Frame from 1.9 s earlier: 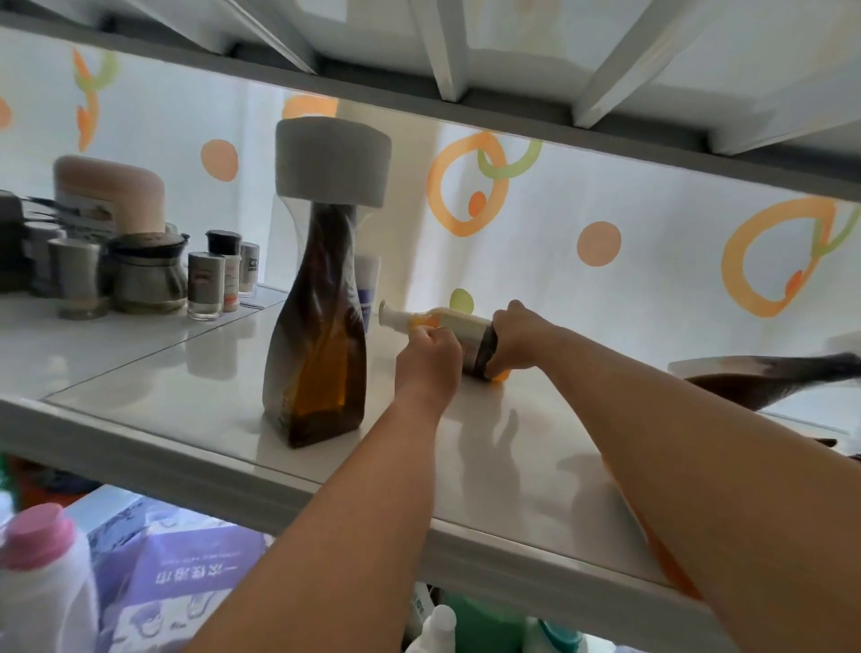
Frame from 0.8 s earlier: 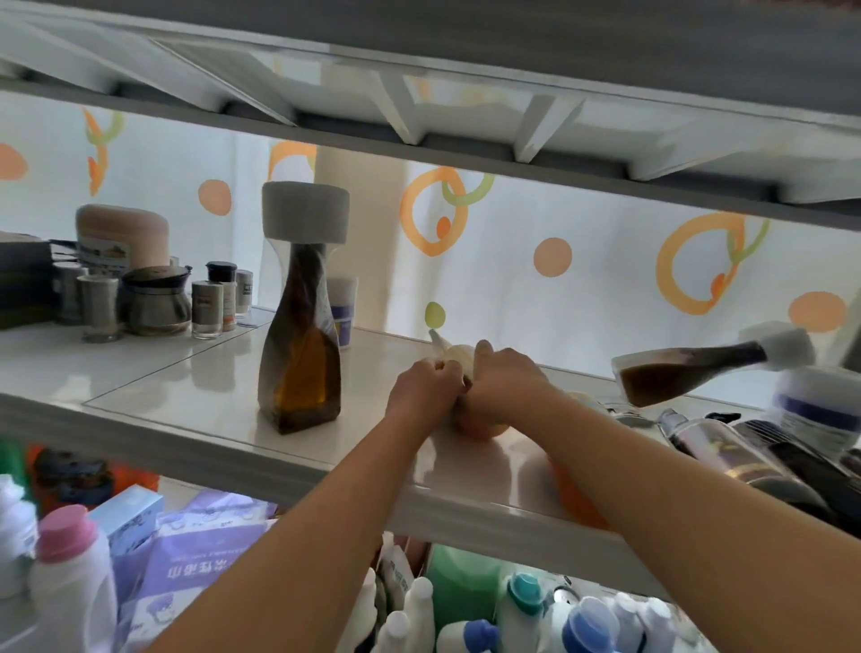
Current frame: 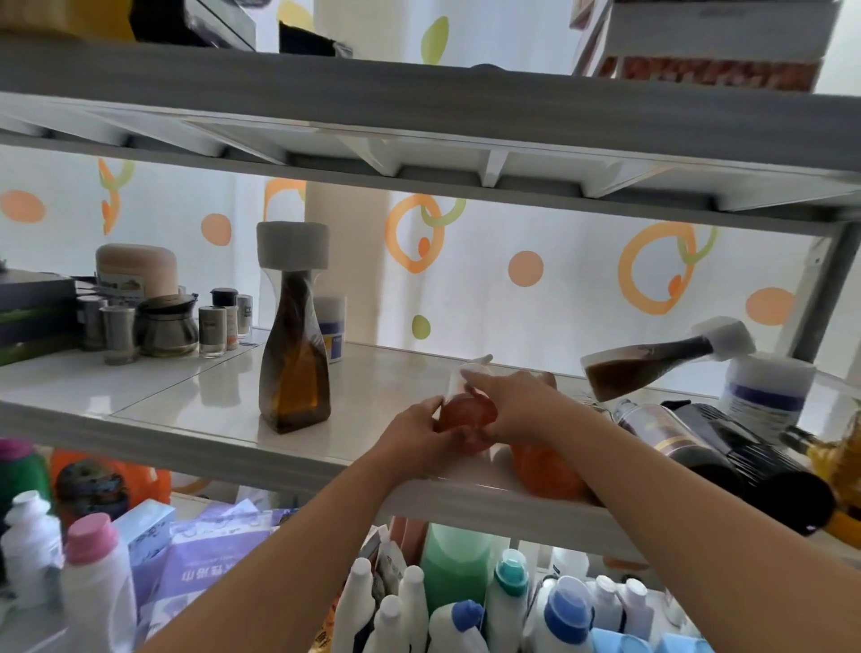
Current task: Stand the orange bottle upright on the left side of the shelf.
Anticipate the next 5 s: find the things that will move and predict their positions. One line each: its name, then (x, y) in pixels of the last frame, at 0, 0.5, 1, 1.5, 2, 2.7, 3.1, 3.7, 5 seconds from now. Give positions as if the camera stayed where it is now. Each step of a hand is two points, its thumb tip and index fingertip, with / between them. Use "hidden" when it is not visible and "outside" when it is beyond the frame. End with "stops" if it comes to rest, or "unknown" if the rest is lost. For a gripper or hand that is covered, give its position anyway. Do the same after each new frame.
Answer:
clear pump bottle with orange-pink base: (465, 407) (467, 419) (468, 425) (468, 433) (471, 438) (467, 447) (460, 440) (450, 431) (450, 431)
left hand: (477, 430)/(460, 408) (447, 424)/(451, 385) (465, 430)/(469, 379) (468, 439)/(464, 384) (475, 441)/(473, 383) (456, 423)/(453, 385) (381, 382)/(383, 371) (236, 365)/(246, 358) (326, 414)/(277, 371)
right hand: (463, 431)/(462, 374) (480, 415)/(468, 386) (479, 425)/(455, 383) (482, 438)/(453, 386) (475, 452)/(467, 388) (458, 437)/(461, 393) (403, 415)/(405, 376) (286, 404)/(325, 354) (383, 377)/(407, 354)

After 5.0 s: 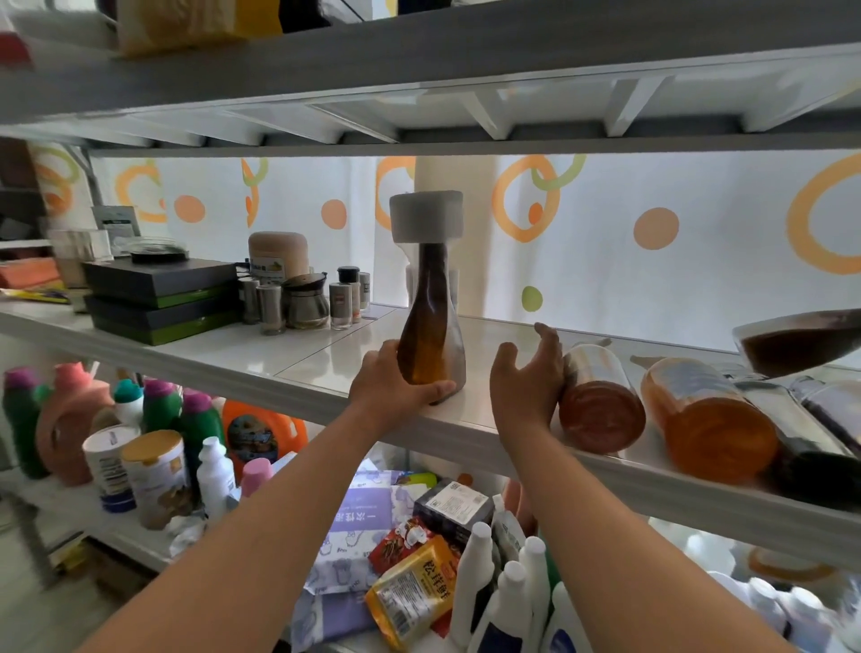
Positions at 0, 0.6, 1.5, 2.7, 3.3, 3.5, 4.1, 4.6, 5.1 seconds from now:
tall brown bottle with white foam cap: (432, 312) (457, 317) (483, 322) (504, 325) (534, 321) (534, 325) (543, 332) (547, 331) (551, 334)
left hand: (455, 379)/(406, 339) (462, 393)/(436, 343) (463, 394)/(470, 368) (522, 400)/(482, 356) (503, 391)/(493, 375) (498, 392)/(490, 362) (527, 392)/(518, 361) (544, 402)/(521, 354) (545, 379)/(509, 334)
right hand: (511, 344)/(534, 322) (531, 342)/(535, 321) (588, 416)/(564, 380) (566, 412)/(570, 377) (494, 348)/(547, 353) (495, 355)/(535, 345) (546, 368)/(548, 339) (561, 367)/(552, 353) (584, 364)/(574, 322)

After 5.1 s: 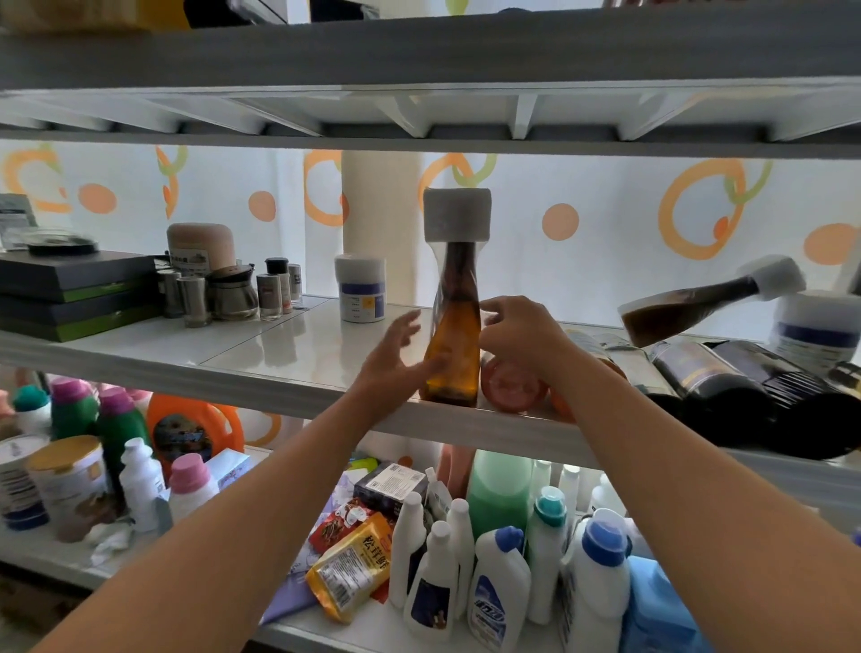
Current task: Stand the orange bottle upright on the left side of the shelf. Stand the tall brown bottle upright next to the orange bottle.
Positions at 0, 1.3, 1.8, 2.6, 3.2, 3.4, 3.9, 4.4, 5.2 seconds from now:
tall brown bottle with white foam cap: (702, 304) (699, 302) (690, 306) (673, 264) (639, 260) (641, 257) (505, 217) (358, 250) (401, 294)
left hand: (450, 351)/(421, 315) (646, 300)/(629, 291) (628, 303)/(616, 299) (619, 287)/(616, 283) (591, 316)/(571, 269) (592, 331)/(574, 266) (511, 334)/(483, 257) (381, 323)/(358, 296) (374, 339)/(379, 344)
right hand: (480, 336)/(475, 302) (714, 289)/(720, 284) (678, 300)/(683, 299) (662, 283)/(648, 264) (650, 321)/(614, 279) (627, 308)/(601, 276) (510, 306)/(468, 251) (379, 278)/(337, 225) (357, 370)/(351, 309)

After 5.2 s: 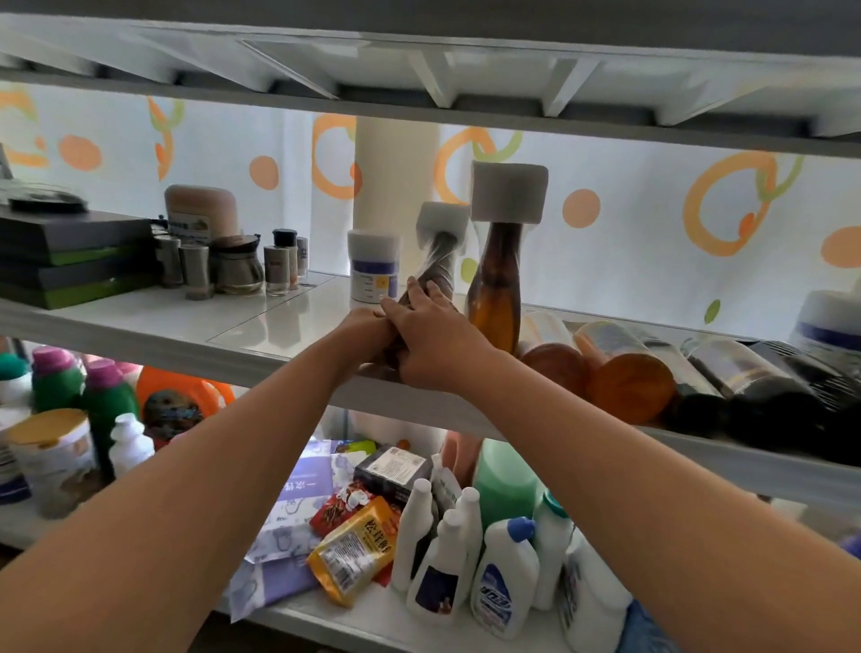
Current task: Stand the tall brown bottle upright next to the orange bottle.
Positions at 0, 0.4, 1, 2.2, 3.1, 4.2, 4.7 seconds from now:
tall brown bottle with white foam cap: (433, 276) (428, 300) (409, 353) (427, 336) stops
white round jar with blue label: (374, 267) (374, 267) (374, 267) (374, 267) (366, 271) (297, 292) (267, 297)
left hand: (402, 323)/(404, 328) (394, 332)/(393, 335) (399, 326)/(399, 338) (355, 258)/(334, 233) (383, 263)/(345, 225) (246, 259)/(279, 286) (202, 284)/(234, 308)
right hand: (387, 356)/(381, 289) (390, 347)/(381, 310) (391, 342)/(383, 318) (336, 303)/(346, 265) (345, 298)/(373, 275) (312, 328)/(326, 308) (299, 334)/(295, 318)

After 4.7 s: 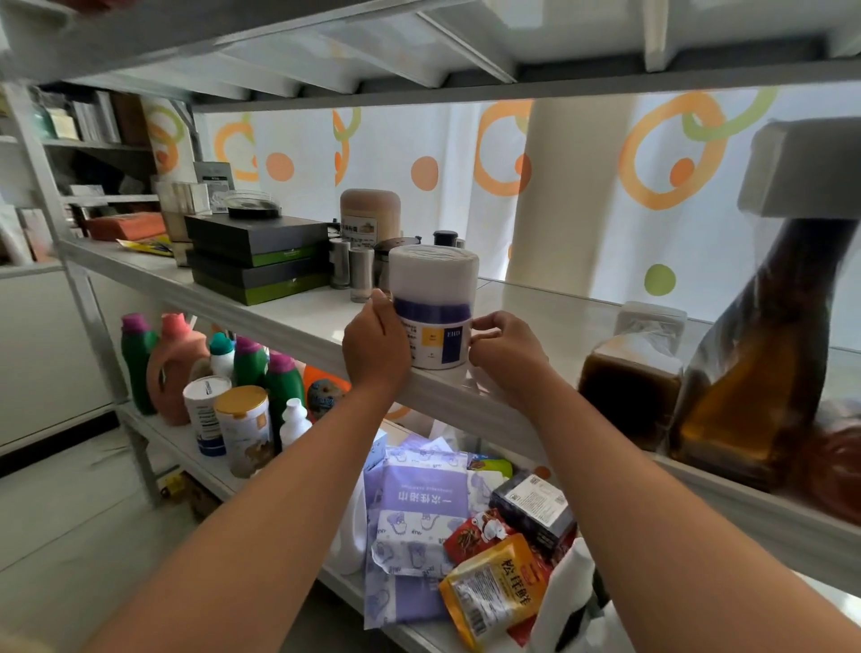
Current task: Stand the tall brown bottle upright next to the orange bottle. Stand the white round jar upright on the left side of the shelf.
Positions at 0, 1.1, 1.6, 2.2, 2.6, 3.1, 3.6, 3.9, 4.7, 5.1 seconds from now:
left hand: (371, 290)/(398, 317) (482, 308)/(483, 335) outside outside outside outside outside outside outside outside
right hand: (464, 353)/(459, 332) (563, 343)/(558, 313) outside outside outside outside outside outside outside unknown

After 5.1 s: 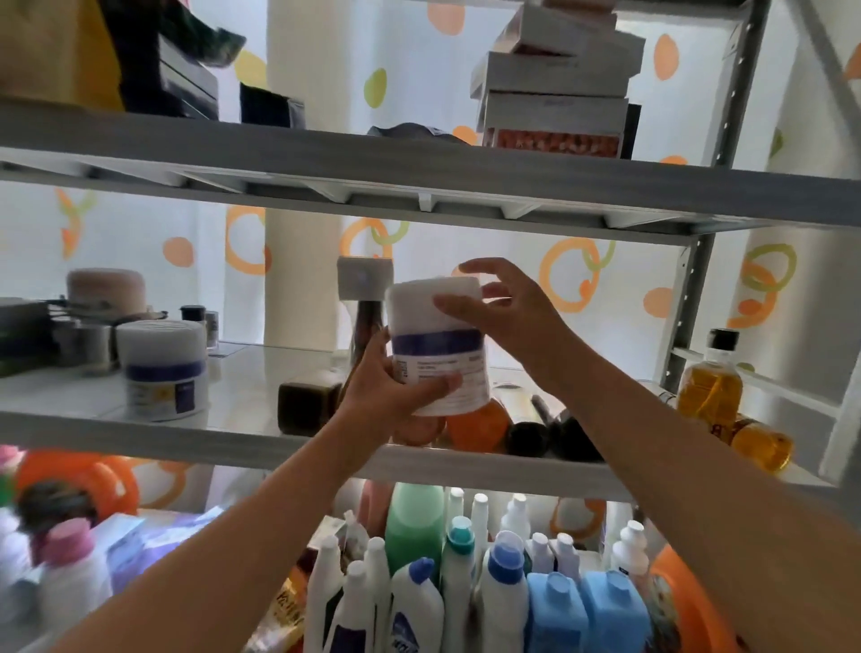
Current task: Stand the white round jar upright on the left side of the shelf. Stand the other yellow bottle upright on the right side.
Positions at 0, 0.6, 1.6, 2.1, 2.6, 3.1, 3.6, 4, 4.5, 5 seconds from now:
white round jar with blue label: (164, 368) (164, 368) (164, 368) (171, 370) (176, 371) (172, 373) (186, 368) (186, 368) (186, 368) hidden
white round jar with blue label: (439, 346) (337, 326) (232, 362) (244, 376) (237, 377) (233, 376) (237, 370) (237, 370) hidden hidden
left hand: (460, 376)/(418, 324) (313, 350)/(308, 331) (208, 393)/(218, 360) (194, 391)/(115, 365) (198, 397)/(146, 375) (194, 411)/(149, 378) (260, 383)/(243, 385) (423, 395)/(409, 386) (607, 406)/(594, 389) (766, 427)/(748, 421)
right hand: (438, 290)/(456, 263) (334, 304)/(376, 258) (205, 340)/(256, 313) (217, 375)/(267, 333) (214, 378)/(257, 337) (208, 375)/(257, 315) (270, 351)/(292, 328) (440, 373)/(452, 356) (639, 393)/(646, 387) (754, 434)/(786, 413)

